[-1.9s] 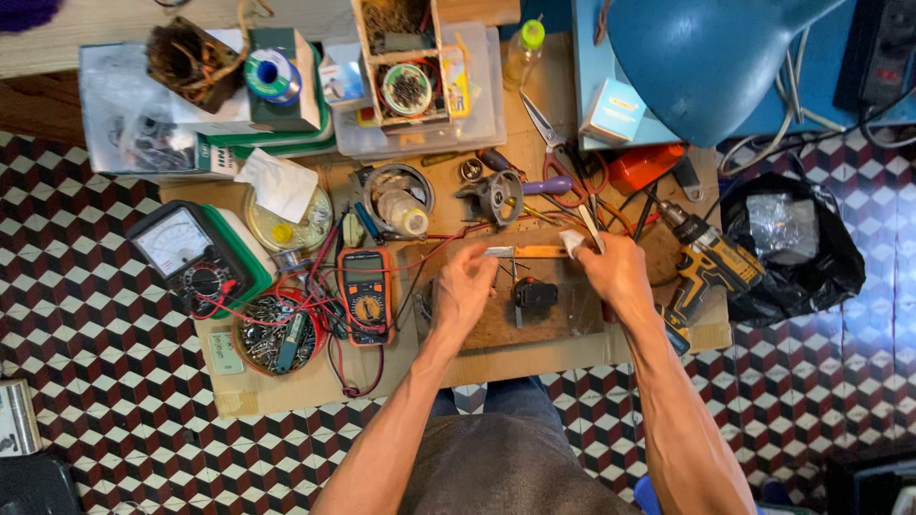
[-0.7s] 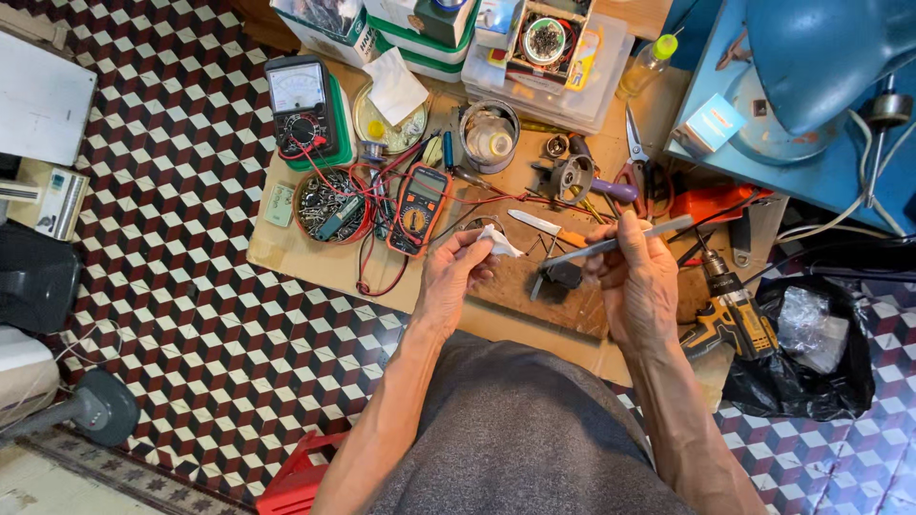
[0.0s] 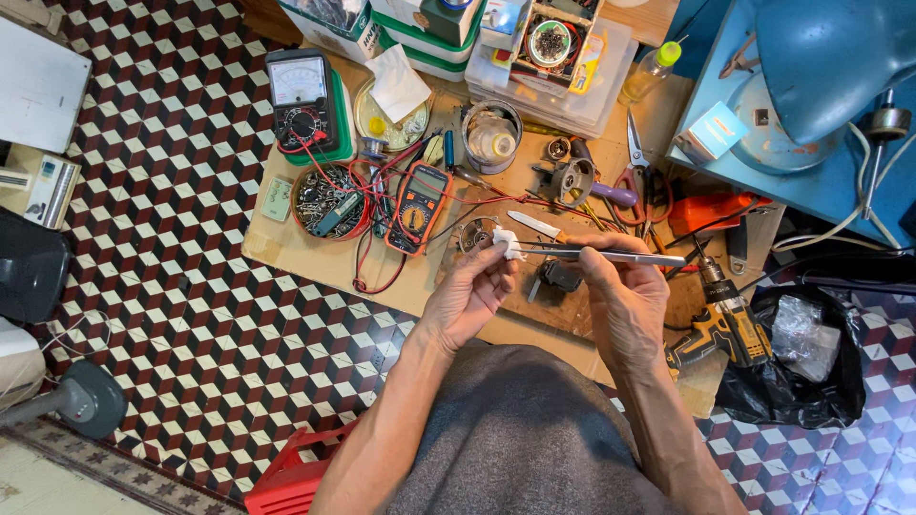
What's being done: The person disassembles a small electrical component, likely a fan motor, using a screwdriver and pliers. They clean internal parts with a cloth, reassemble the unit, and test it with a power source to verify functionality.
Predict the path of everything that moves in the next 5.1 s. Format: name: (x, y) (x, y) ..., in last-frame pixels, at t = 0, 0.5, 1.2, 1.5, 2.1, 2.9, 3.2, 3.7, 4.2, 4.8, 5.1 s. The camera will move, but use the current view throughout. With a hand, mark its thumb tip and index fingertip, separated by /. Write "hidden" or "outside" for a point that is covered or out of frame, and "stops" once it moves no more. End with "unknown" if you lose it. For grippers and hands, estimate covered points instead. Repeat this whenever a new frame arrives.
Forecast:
round metal motor end cover: (477, 235) (477, 235) (477, 235) (486, 239) (485, 209) (505, 225) (511, 221) (514, 224) (510, 222) (499, 227) (492, 219)
metal tweezers: (601, 255) (590, 259) (593, 274) (607, 271) (629, 245) (551, 254) (543, 273) (568, 245) (562, 257) (524, 246) (512, 242)
small white tissue wad: (507, 243) (501, 253) (529, 261) (543, 255) (540, 211) (511, 214) (511, 216) (509, 222) (506, 218) (494, 223) (486, 217)
left hand: (493, 250)/(497, 241) (492, 257)/(500, 242) (504, 294)/(475, 252) (501, 280)/(484, 217) (457, 204)/(490, 195) (468, 216)/(515, 214) (471, 208)/(525, 216) (478, 210)/(523, 216) (467, 208)/(528, 212) (468, 210)/(493, 199) (482, 227)/(474, 192)
right hand: (590, 258)/(596, 239) (576, 264)/(584, 246) (570, 273)/(573, 261) (588, 269)/(588, 259) (606, 239)/(610, 227) (535, 254)/(538, 237) (525, 264)/(524, 247) (549, 246)/(549, 232) (535, 251)/(537, 236) (524, 253)/(521, 234) (514, 253)/(514, 236)

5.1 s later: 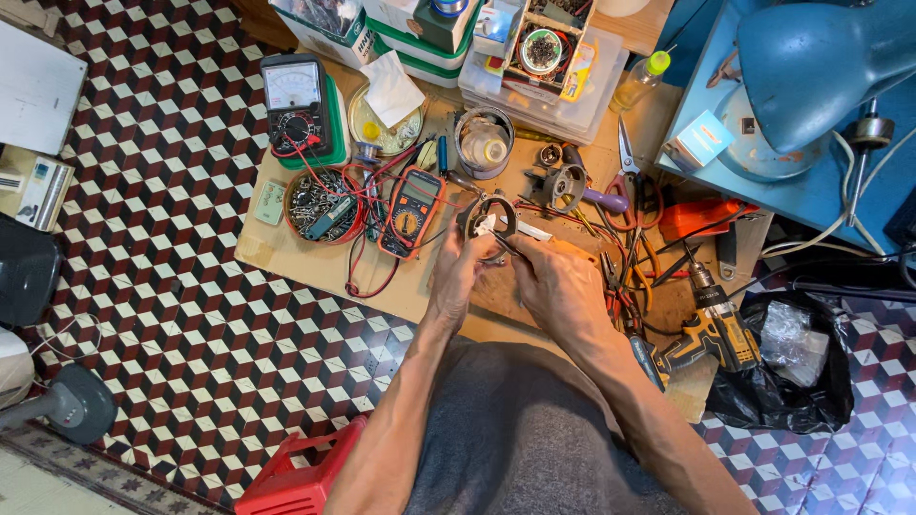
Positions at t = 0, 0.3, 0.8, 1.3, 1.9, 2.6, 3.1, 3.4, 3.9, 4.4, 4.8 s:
round metal motor end cover: (491, 226) (488, 224) (489, 225) (493, 228) (491, 228) (503, 222) (503, 225) (502, 222) (509, 214) (505, 215) (517, 221)
small white tissue wad: (485, 225) (483, 224) (484, 223) (490, 229) (491, 231) (507, 228) (503, 231) (508, 225) (510, 218) (510, 218) hidden
left hand: (481, 234)/(473, 201) (478, 231)/(466, 198) (481, 230)/(470, 193) (493, 237)/(470, 194) (493, 239)/(480, 197) (506, 252)/(482, 194) (501, 253)/(492, 192) (508, 245)/(490, 198) (517, 245)/(500, 210) (509, 248)/(492, 214) (523, 251)/(508, 217)
right hand: (513, 260)/(513, 243) (511, 260)/(510, 243) (516, 258)/(517, 228) (520, 259)/(520, 242) (512, 252)/(508, 263) (532, 257)/(528, 224) (515, 239)/(509, 251) (515, 238)/(518, 234) (537, 248)/(530, 218) (520, 229)/(519, 230) (524, 230)/(519, 244)

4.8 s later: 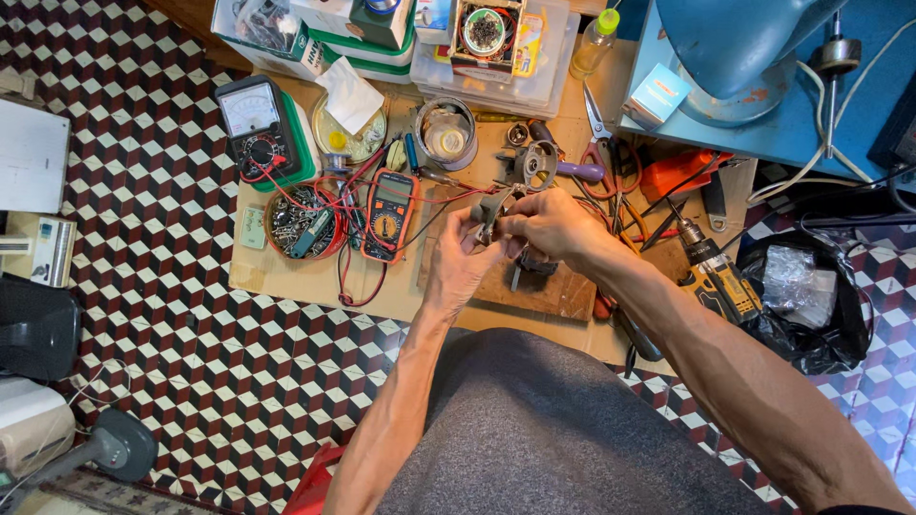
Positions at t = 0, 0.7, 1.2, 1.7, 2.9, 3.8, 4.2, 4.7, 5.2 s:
round metal motor end cover: (491, 215) (477, 208) (485, 202) (509, 208) (538, 124) (530, 117) (549, 125) (566, 146) (563, 157)
metal tweezers: hidden hidden hidden (508, 225) (615, 196) (590, 163) (624, 188) (614, 214) (614, 225)
small white tissue wad: hidden hidden hidden hidden (611, 154) (581, 128) (622, 157) (612, 187) (613, 198)
left hand: (503, 243)/(485, 212) (445, 212)/(458, 193) (470, 186)/(483, 191) (496, 184)/(499, 194) (501, 95)/(561, 112) (497, 89)/(550, 103) (522, 84)/(573, 118) (527, 91)/(593, 135) (525, 103)/(589, 142)
right hand: (502, 222)/(501, 236) (500, 233)/(497, 212) (499, 217)/(493, 224) (517, 232)/(516, 245) (616, 183)/(598, 192) (588, 154)/(575, 164) (627, 184)/(607, 195) (619, 215)/(600, 221) (618, 225)/(600, 236)

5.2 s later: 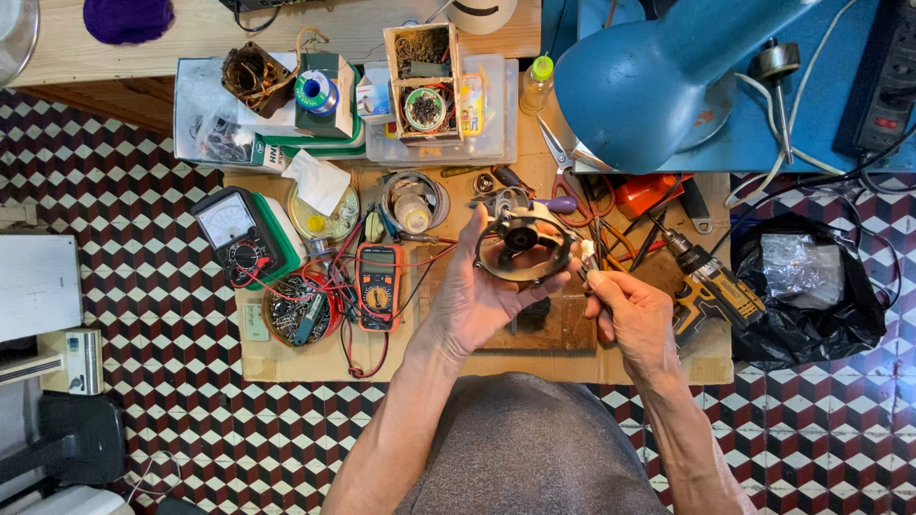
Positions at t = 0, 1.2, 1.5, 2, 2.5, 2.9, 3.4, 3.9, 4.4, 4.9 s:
round metal motor end cover: (522, 246) (505, 245) (499, 246) (495, 250) (494, 256) (504, 254) (507, 248) (538, 241) (544, 242) (545, 248)
metal tweezers: (594, 276) (519, 253) (517, 256) (516, 263) (531, 230) (542, 236) (563, 248) (564, 244) (594, 242) (604, 260)
small white tissue wad: (587, 249) (498, 242) (499, 242) (497, 246) (503, 246) (507, 246) (513, 246) (542, 243) (555, 245) (562, 252)
left hand: (471, 211)/(545, 220) (474, 236)/(505, 230) (490, 245)/(499, 232) (486, 245)/(487, 230) (497, 254)/(495, 235) (506, 254)/(501, 232) (509, 244)/(498, 232) (540, 269)/(509, 223) (551, 273)/(516, 221) (541, 268)/(522, 227)
right hand: (598, 276)/(584, 287) (520, 260)/(533, 269) (519, 262)/(528, 269) (519, 271)/(528, 275) (535, 235)/(516, 239) (532, 253)/(520, 258) (536, 248)/(554, 234) (545, 251)/(549, 240) (562, 247)/(559, 242) (571, 253)/(566, 253)

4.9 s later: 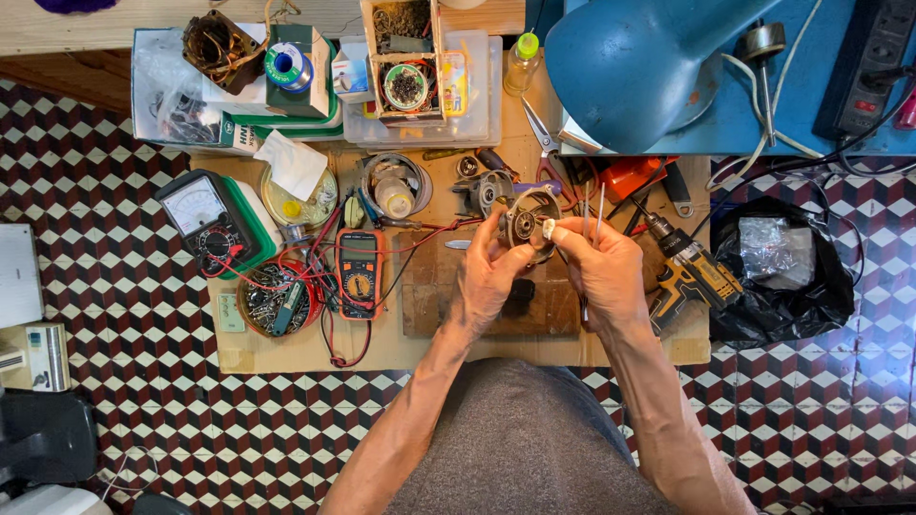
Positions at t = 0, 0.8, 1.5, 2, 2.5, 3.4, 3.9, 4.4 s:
round metal motor end cover: (531, 225) (526, 230) (527, 240) stops
metal tweezers: (591, 236) (547, 245) (567, 246) (555, 238) (560, 237) (569, 232) (552, 251) (533, 255)
small white tissue wad: (548, 229) (521, 241) (517, 248) (509, 252) (512, 244) (511, 244) (518, 244) (510, 243)
left hand: (527, 245)/(507, 203) (510, 255)/(506, 211) (503, 256)/(519, 229) (496, 262)/(507, 222) (508, 268)/(502, 222) (509, 271)/(500, 226) (514, 264)/(501, 221) (510, 262)/(490, 217)
right hand: (558, 230)/(552, 230) (530, 249)/(535, 233) (524, 251)/(530, 233) (512, 255)/(519, 235) (518, 246)/(524, 232) (513, 247)/(570, 213) (519, 244)/(543, 226) (519, 255)/(522, 233)

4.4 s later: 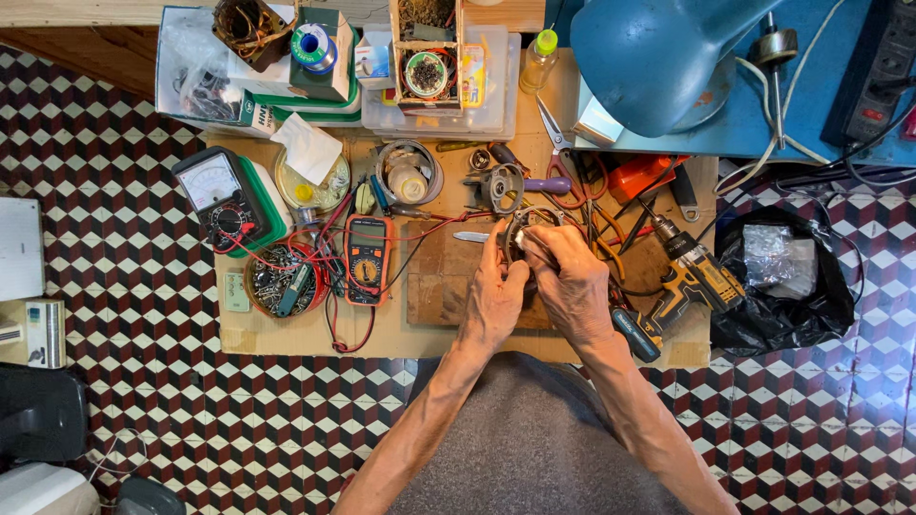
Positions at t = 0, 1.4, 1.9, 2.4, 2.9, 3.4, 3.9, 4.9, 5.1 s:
round metal motor end cover: (531, 237) (507, 239) (487, 243) (502, 246) (504, 247) (508, 252) (488, 266) (441, 288) (435, 288)
metal tweezers: (542, 250) (540, 233) (556, 222) (551, 244) (549, 242) (557, 243) (532, 262) (478, 274) (464, 288)
left hand: (519, 257)/(502, 214) (501, 240)/(495, 218) (486, 235)/(493, 225) (506, 250)/(502, 231) (509, 258)/(503, 219) (512, 259)/(507, 227) (490, 263)/(487, 242) (448, 279)/(445, 264) (436, 281)/(434, 273)
right hand: (529, 250)/(533, 229) (514, 232)/(523, 255) (536, 225)/(520, 224) (515, 235)/(516, 243) (517, 241)/(512, 244) (523, 243)/(525, 248) (510, 264)/(499, 256) (472, 291)/(459, 284) (454, 300)/(451, 295)

